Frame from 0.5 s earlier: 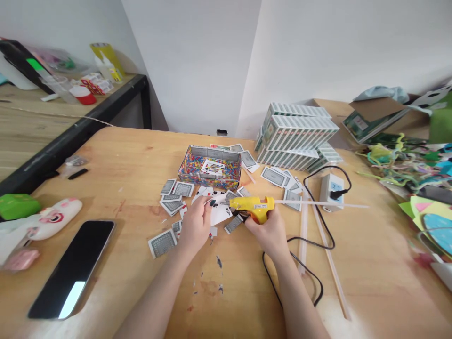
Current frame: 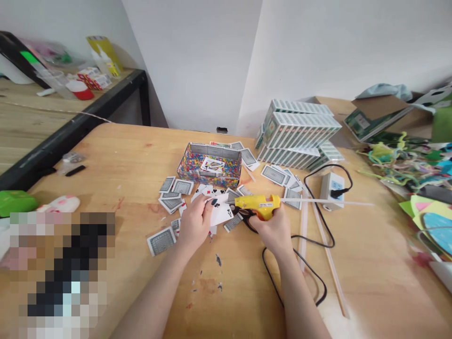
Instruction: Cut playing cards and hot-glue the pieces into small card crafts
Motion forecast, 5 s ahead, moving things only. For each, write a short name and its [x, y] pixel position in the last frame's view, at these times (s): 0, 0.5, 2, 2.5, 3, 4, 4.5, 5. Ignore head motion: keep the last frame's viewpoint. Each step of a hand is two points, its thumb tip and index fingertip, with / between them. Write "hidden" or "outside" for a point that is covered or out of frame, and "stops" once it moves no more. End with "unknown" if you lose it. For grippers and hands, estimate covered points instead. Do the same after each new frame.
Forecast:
yellow hot glue gun: [260, 204] [260, 205] [278, 197] [283, 201] stops
ace playing card: [221, 210] [221, 211] [219, 208] [220, 206] [220, 206] [226, 214] [227, 215] [228, 217]
narrow cut card strip: [233, 222] [233, 222] [233, 222] [233, 222] [233, 222] [242, 211] stops
left hand: [211, 203]/[214, 203] [212, 205]/[215, 206] [208, 202]/[211, 206] [210, 202]/[214, 200] [211, 202]/[213, 201] [219, 206]/[224, 206] [220, 208]/[227, 206] [221, 209]/[228, 206]
right hand: [254, 215]/[262, 203] [256, 216]/[265, 206] [268, 208]/[277, 203] [276, 206]/[292, 207] [240, 223]/[233, 215] [246, 208]/[250, 218] stops

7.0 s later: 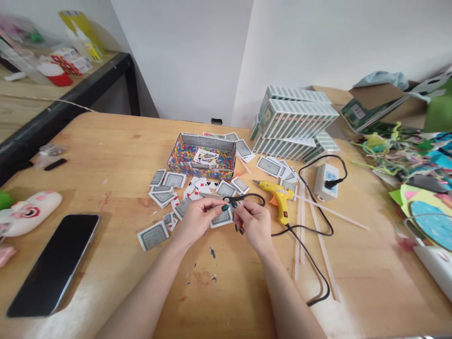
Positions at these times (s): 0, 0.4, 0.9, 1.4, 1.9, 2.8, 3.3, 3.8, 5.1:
yellow hot glue gun: [279, 194] [279, 194] [279, 194] [279, 194] [279, 194] [278, 193] [279, 192] [254, 194] [249, 199]
ace playing card: [221, 216] [220, 217] [217, 209] [215, 206] [218, 200] [216, 202] [215, 200] [218, 201] [218, 202]
left hand: [225, 207]/[228, 203] [225, 208]/[227, 203] [218, 201]/[221, 195] [215, 198]/[219, 191] [222, 202]/[224, 190] [204, 198]/[208, 194] [202, 196]/[204, 193] [206, 198]/[207, 197] [208, 198]/[208, 200]
right hand: [236, 203]/[237, 219] [235, 201]/[237, 218] [228, 204]/[228, 211] [228, 207]/[227, 206] [232, 203]/[229, 207] [274, 198]/[289, 202] [274, 198]/[281, 204] [250, 203]/[261, 206] [255, 203]/[259, 210]

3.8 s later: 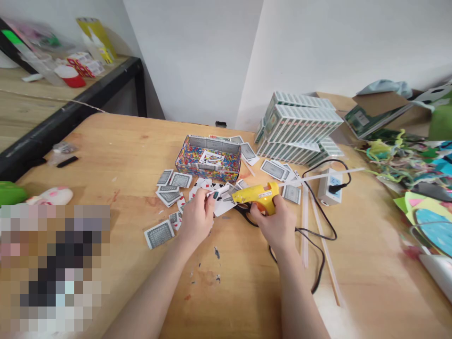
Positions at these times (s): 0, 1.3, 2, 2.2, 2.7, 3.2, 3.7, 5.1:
yellow hot glue gun: [259, 196] [255, 200] [260, 202] [261, 202] [263, 200] [279, 189] stops
ace playing card: [223, 202] [223, 202] [224, 203] [226, 204] [226, 204] [226, 202] [228, 200] [228, 212]
left hand: [212, 198]/[212, 198] [214, 198]/[213, 200] [213, 198]/[217, 197] [215, 200]/[220, 195] [214, 200]/[220, 195] [214, 199]/[220, 194] [214, 199]/[222, 192] [230, 204]/[228, 205]
right hand: [255, 204]/[265, 208] [260, 205]/[263, 211] [260, 205]/[260, 192] [261, 205]/[262, 191] [265, 205]/[265, 193] [271, 198]/[282, 196] [277, 201]/[286, 195] [241, 204]/[233, 210]

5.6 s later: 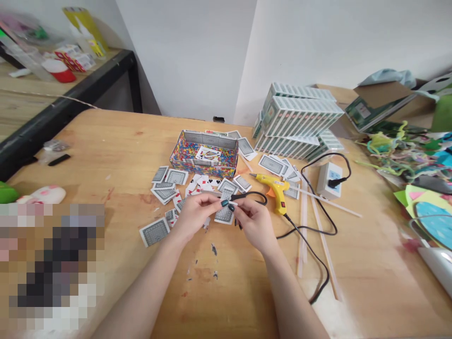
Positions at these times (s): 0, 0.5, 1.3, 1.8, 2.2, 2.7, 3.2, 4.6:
left hand: [224, 204]/[223, 206] [224, 205]/[221, 212] [230, 208]/[214, 213] [232, 205]/[222, 211] [232, 209]/[218, 211] [232, 206]/[214, 214] [227, 205]/[228, 206] [221, 202]/[227, 200]
right hand: [232, 206]/[230, 209] [232, 205]/[230, 208] [233, 207]/[231, 205] [237, 204]/[236, 203] [234, 205]/[233, 205] [234, 206]/[231, 205] [239, 201]/[239, 194] [238, 199]/[240, 205]

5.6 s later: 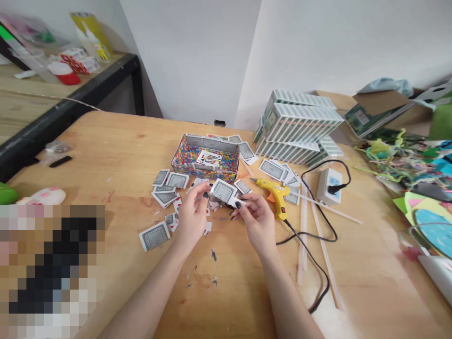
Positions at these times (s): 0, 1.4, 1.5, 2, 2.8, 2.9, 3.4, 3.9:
ace playing card: [223, 192] [219, 200] [219, 200] [218, 199] [208, 195] [209, 195] [219, 199] [219, 206]
narrow cut card strip: [237, 202] [232, 213] [231, 213] [230, 211] [219, 204] [220, 205] hidden hidden
left hand: [208, 198]/[209, 183] [226, 202]/[225, 201] [224, 202]/[223, 202] [223, 202]/[221, 201] [211, 197]/[210, 191] [212, 198]/[211, 191] [222, 202]/[222, 196] [217, 199]/[220, 198]
right hand: [240, 203]/[245, 200] [239, 204]/[234, 205] [240, 204]/[237, 206] [246, 204]/[252, 202] [258, 200]/[258, 196] [261, 200]/[260, 195] [244, 201]/[235, 205] [240, 206]/[243, 194]

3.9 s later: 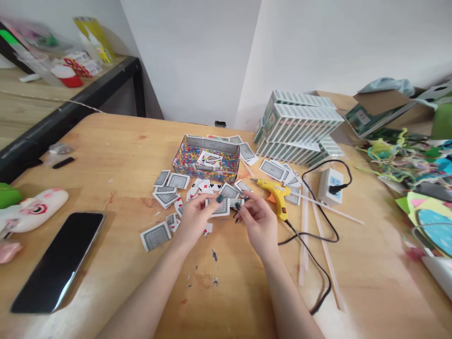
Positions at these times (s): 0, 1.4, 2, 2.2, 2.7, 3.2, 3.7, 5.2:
ace playing card: [220, 206] [225, 219] [216, 201] [205, 191] [217, 229] stops
narrow cut card strip: hidden hidden [233, 194] [220, 182] [234, 224] stops
small cut card piece: [243, 187] [243, 187] [243, 187] [243, 187] [243, 187] [243, 187] [235, 196] [219, 201]
left hand: [217, 199]/[220, 199] [225, 212]/[223, 218] [206, 197]/[202, 206] [195, 191]/[193, 200] [199, 196]/[199, 207] [199, 195]/[200, 198] [211, 196]/[217, 197] [209, 200]/[212, 197]
right hand: [240, 206]/[243, 195] [240, 205]/[242, 206] [249, 200]/[248, 202] [252, 201]/[251, 201] [252, 202]/[250, 197] [242, 206]/[243, 194] [247, 205]/[243, 199] [269, 199]/[282, 199]

